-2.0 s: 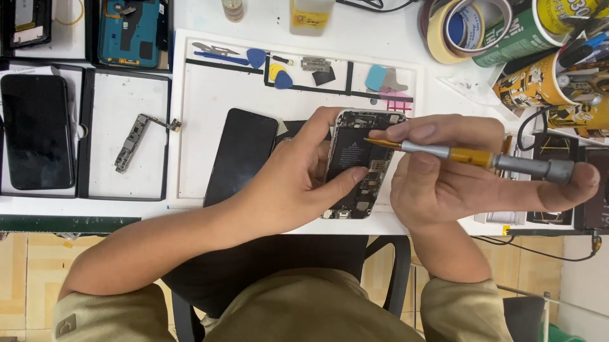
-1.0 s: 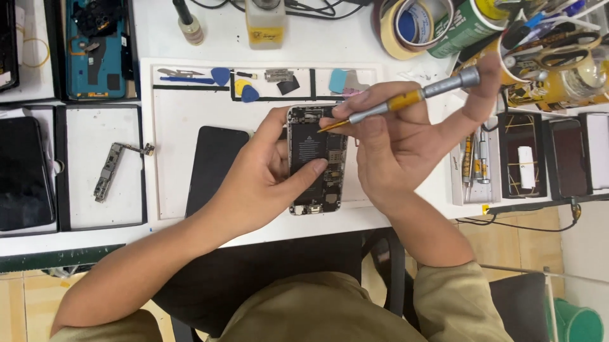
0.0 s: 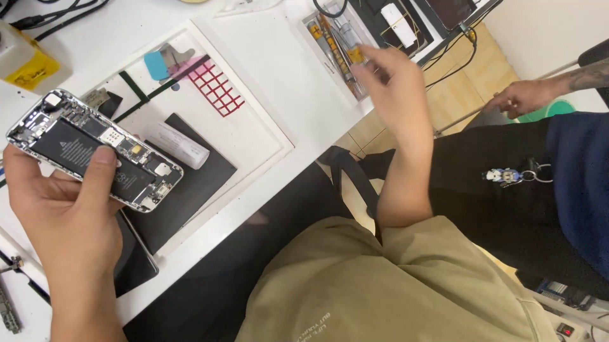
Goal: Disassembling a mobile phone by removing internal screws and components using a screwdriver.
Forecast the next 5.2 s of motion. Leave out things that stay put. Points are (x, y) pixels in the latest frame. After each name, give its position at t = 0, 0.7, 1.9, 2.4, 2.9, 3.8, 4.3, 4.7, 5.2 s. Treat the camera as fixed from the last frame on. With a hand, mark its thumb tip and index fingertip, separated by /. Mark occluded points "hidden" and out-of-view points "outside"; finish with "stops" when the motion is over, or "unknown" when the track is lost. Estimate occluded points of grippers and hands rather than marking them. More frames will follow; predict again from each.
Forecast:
opened phone with exposed battery: (93, 152) (89, 150) (76, 169) (82, 181) (91, 182) (109, 186) (102, 189) stops
silver and orange screwdriver: (354, 52) hidden hidden hidden (301, 76) stops
orange patterned screwdriver: (329, 48) (329, 48) (335, 27) (337, 24) (314, 2) (92, 121) (65, 149) (41, 156) (77, 142)
left hand: (103, 147)/(58, 140) (92, 141)/(49, 135) (71, 168)/(19, 133) (82, 180)/(37, 145) (84, 186)/(47, 139) (100, 188)/(68, 141) (100, 190)/(66, 148) (98, 191)/(60, 144) (97, 190)/(60, 144)
right hand: (353, 67)/(355, 43) (349, 57)/(337, 46) (333, 22)/(331, 26) (336, 10)/(321, 32) (295, 6)/outside (70, 139)/(48, 120) (48, 161)/(0, 178) (24, 164)/outside (31, 153)/(11, 152)

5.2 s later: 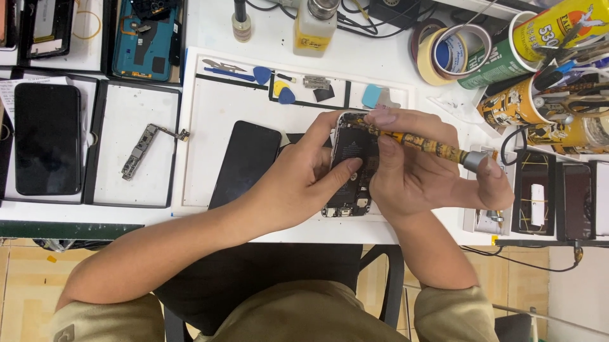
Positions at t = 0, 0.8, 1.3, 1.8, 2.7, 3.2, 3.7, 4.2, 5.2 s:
opened phone with exposed battery: (352, 163) (355, 172) (357, 171) (357, 170) (355, 164) (332, 140) (326, 117) (262, 74) (300, 103)
orange patterned screwdriver: (423, 144) (401, 154) (403, 152) (403, 149) (432, 120) (448, 94) (469, 77) (424, 77) (410, 70)
left hand: (356, 163)/(359, 118) (360, 171)/(360, 123) (360, 169)/(361, 128) (359, 168)/(360, 124) (357, 160)/(361, 123) (335, 136)/(334, 94) (330, 113)/(312, 74) (252, 42)/(247, 46) (306, 93)/(304, 61)
right hand: (396, 129)/(454, 144) (380, 160)/(444, 182) (387, 163)/(440, 174) (374, 146)/(451, 172) (390, 116)/(513, 126) (436, 90)/(433, 78) (493, 81)/(471, 64) (427, 70)/(402, 77) (416, 56)/(397, 71)

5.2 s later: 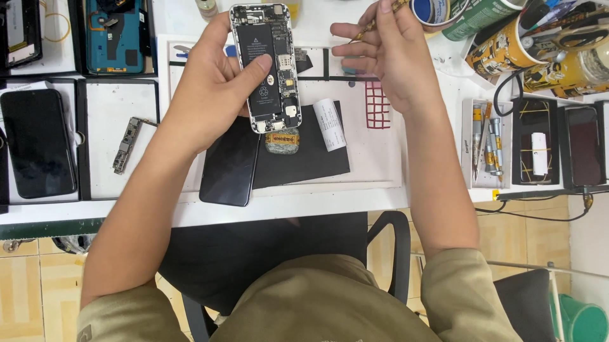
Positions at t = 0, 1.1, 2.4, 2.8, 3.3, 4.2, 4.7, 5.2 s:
opened phone with exposed battery: (266, 68) (313, 113) (322, 132) (318, 126) (319, 132) (320, 125) (237, 53) (277, 77)
orange patterned screwdriver: (379, 20) (463, 56) (346, 127) (332, 107) (341, 107) (403, 65) (375, 31) (367, 28)
left hand: (270, 57)/(264, 23) (312, 111)/(298, 51) (319, 137)/(313, 88) (318, 127)/(310, 78) (324, 131)/(319, 87) (320, 124)/(315, 76) (236, 37)/outside (280, 69)/(265, 35)
right hand: (382, 3)/(367, 24) (425, 52)/(521, 28) (315, 120)/(342, 124) (340, 138)/(371, 123) (334, 126)/(363, 118) (361, 65)/(504, 39) (352, 28)/(347, 44) (350, 24)/(340, 47)

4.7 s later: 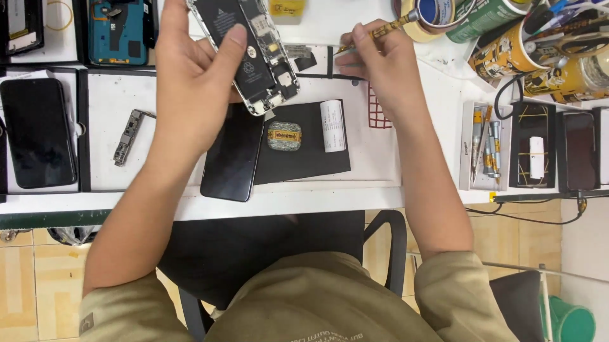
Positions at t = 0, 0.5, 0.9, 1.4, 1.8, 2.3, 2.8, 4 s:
opened phone with exposed battery: (244, 48) (282, 73) (280, 70) (326, 120) (323, 123) stops
orange patterned screwdriver: (381, 30) (373, 27) (381, 22) (404, 82) (385, 81) (381, 81) (354, 95) (354, 77)
left hand: (243, 31)/outside (285, 65)/(272, 30) (283, 65)/(270, 29) (326, 120)/(318, 69) (325, 122)/(323, 78) (324, 121)/(322, 80) (323, 123)/(317, 73) (321, 118)/(313, 70)
right hand: (358, 26)/(352, 43) (355, 22)/(345, 45) (371, 15)/(357, 41) (369, 75)/(468, 68) (357, 80)/(443, 76) (352, 76)/(435, 81) (339, 102)/(383, 99) (327, 88)/(394, 68)

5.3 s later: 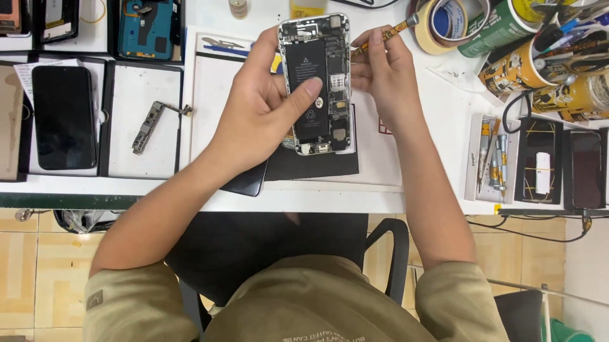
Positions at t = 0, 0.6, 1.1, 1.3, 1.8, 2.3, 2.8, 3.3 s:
opened phone with exposed battery: (317, 85) (319, 88) (321, 91) (323, 92) (326, 94) (326, 95) (326, 95) (306, 78)
orange patterned screwdriver: (384, 35) (389, 33) (392, 30) (392, 31) (392, 30) (392, 30) (392, 29) (457, 82)
left hand: (317, 80)/(306, 32) (320, 87)/(311, 30) (321, 90)/(313, 32) (321, 92)/(311, 32) (325, 96)/(316, 38) (325, 96)/(316, 40) (324, 95)/(316, 40) (310, 76)/(295, 26)
right hand: (374, 32)/(359, 45) (378, 28)/(368, 49) (378, 28)/(368, 50) (376, 29)/(368, 52) (374, 32)/(372, 55) (375, 31)/(373, 55) (376, 31)/(371, 55) (438, 65)/(557, 53)

